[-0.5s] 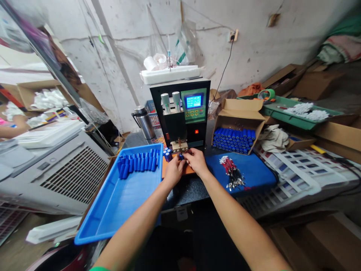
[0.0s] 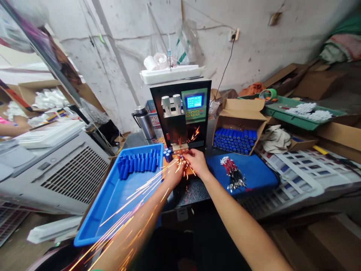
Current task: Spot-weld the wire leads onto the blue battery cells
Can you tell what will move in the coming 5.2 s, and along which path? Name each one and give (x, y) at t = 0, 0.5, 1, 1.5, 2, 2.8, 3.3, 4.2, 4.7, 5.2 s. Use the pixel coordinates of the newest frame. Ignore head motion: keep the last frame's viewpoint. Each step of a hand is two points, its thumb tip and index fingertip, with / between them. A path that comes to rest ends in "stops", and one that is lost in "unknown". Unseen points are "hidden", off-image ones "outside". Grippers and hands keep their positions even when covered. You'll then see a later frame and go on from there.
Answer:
blue battery cell: (181, 158) (179, 158) (183, 159) (184, 158) (206, 154) (238, 127) hidden hidden hidden hidden
red and black wire lead: (185, 154) (183, 155) (187, 161) (202, 155) (219, 148) hidden hidden hidden hidden hidden
left hand: (185, 160)/(185, 155) (184, 160)/(186, 157) (183, 161)/(185, 160) (186, 159)/(186, 157) (211, 154)/(204, 153) (246, 123)/(237, 128) (242, 130)/(244, 125) (191, 174)/(192, 173) (188, 177)/(189, 177) (188, 176)/(189, 176)
right hand: (183, 152)/(184, 156) (183, 156)/(183, 157) (188, 162)/(188, 161) (209, 163)/(207, 160) (249, 151)/(247, 150) (250, 152)/(246, 151) (248, 152)/(245, 151) (243, 154)/(240, 156) unknown

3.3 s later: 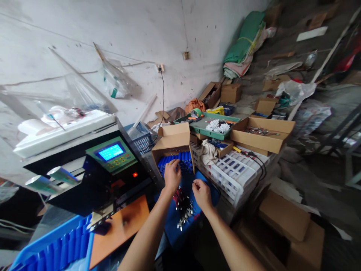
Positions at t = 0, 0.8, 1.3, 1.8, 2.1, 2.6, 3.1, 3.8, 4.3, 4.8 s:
blue battery cell: hidden hidden hidden hidden hidden hidden hidden (100, 236) (114, 238) (116, 236)
red and black wire lead: hidden hidden hidden hidden (172, 192) (137, 228) (131, 246) (134, 254) (140, 235) (124, 224)
left hand: (180, 166)/(180, 161) (130, 257)/(136, 249) (129, 260)/(136, 255) (128, 260)/(134, 254) (127, 256)/(132, 245) (132, 247)/(137, 243) (125, 256)/(127, 262) (104, 236)/(99, 247) (122, 232)/(123, 234) (124, 233)/(127, 224)

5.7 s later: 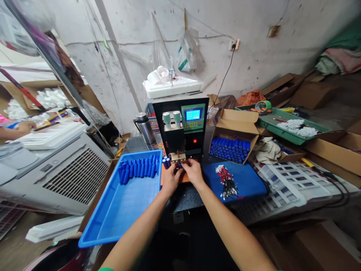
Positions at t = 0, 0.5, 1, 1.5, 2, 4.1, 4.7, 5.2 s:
red and black wire lead: (183, 162) (185, 165) (187, 164) (187, 164) (184, 170) (184, 163) stops
left hand: (182, 169)/(182, 163) (183, 168)/(183, 164) (179, 170)/(179, 165) (180, 178)/(181, 180) (180, 178)/(182, 174) (181, 169)/(183, 165) stops
right hand: (182, 162)/(182, 163) (183, 166)/(184, 167) (185, 165)/(189, 170) (186, 166)/(188, 170) (185, 169)/(186, 171) (181, 161)/(184, 164) (181, 161)/(184, 164) (181, 163)/(181, 167)

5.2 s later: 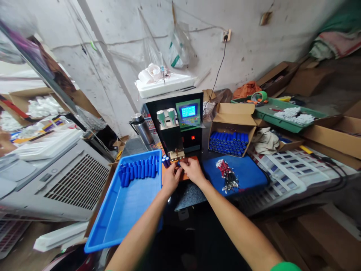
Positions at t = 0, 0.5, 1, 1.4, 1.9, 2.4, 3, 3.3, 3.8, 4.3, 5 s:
blue battery cell: (178, 166) (207, 149) (230, 131) hidden hidden hidden hidden hidden hidden hidden hidden
blue battery cell: hidden hidden hidden hidden hidden hidden hidden hidden hidden (161, 165) (172, 171)
red and black wire lead: hidden hidden hidden hidden (229, 162) (212, 161) (195, 166) (187, 171) (187, 171) (189, 170) (190, 170)
left hand: (182, 167)/(183, 164) (186, 167)/(184, 162) (187, 168)/(187, 167) (188, 169)/(188, 167) (189, 168)/(188, 166) (189, 170)/(190, 167) (188, 171)/(189, 172) (187, 173)/(188, 174) (188, 174)/(188, 176) (166, 166)/(160, 162) (177, 170)/(176, 168)
right hand: (180, 161)/(181, 165) (207, 149)/(205, 147) (230, 134)/(227, 131) (225, 146)/(224, 145) (233, 162)/(229, 161) (218, 162)/(214, 161) (198, 167)/(196, 161) (189, 170)/(189, 169) (187, 171)/(187, 172) (190, 170)/(190, 171) (189, 168)/(189, 170)

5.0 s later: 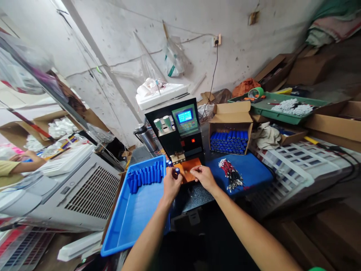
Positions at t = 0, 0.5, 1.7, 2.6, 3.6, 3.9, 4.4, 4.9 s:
blue battery cell: (175, 174) (180, 168) (179, 169) (184, 168) (184, 167) (183, 167) (178, 170) (181, 168)
red and black wire lead: (192, 172) (186, 162) (185, 162) (186, 163) (186, 170) (188, 167) (189, 166) (190, 165)
left hand: (180, 173)/(179, 171) (184, 169)/(185, 165) (185, 169)/(185, 164) (181, 172)/(179, 166) (184, 175)/(184, 177) (187, 178)/(189, 169) (184, 170)/(183, 166) (185, 168)/(185, 169)
right hand: (191, 170)/(191, 172) (185, 160)/(185, 162) (183, 162)/(183, 165) (185, 164)/(188, 168) (183, 172)/(185, 172) (189, 164)/(191, 167) (190, 161)/(191, 164) (189, 162)/(190, 164)

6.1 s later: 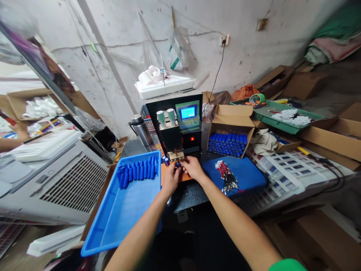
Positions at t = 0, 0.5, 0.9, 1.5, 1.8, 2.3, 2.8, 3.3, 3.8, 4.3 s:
blue battery cell: (177, 166) (177, 165) (177, 165) (177, 165) (178, 165) (178, 165) (178, 165) (201, 154) (225, 134) (228, 133)
left hand: (180, 167)/(182, 165) (180, 167)/(182, 164) (180, 167)/(182, 165) (180, 167)/(182, 163) (180, 167)/(182, 164) (180, 167)/(182, 164) (180, 167)/(181, 167) (188, 170)/(189, 165) (188, 172)/(190, 171) (189, 172)/(191, 172)
right hand: (178, 160)/(182, 164) (178, 160)/(181, 164) (178, 160)/(181, 164) (178, 160)/(181, 163) (178, 160)/(182, 164) (179, 160)/(181, 163) (180, 164)/(180, 166) (204, 155)/(201, 152) (225, 135)/(222, 131) (226, 136)/(224, 130)

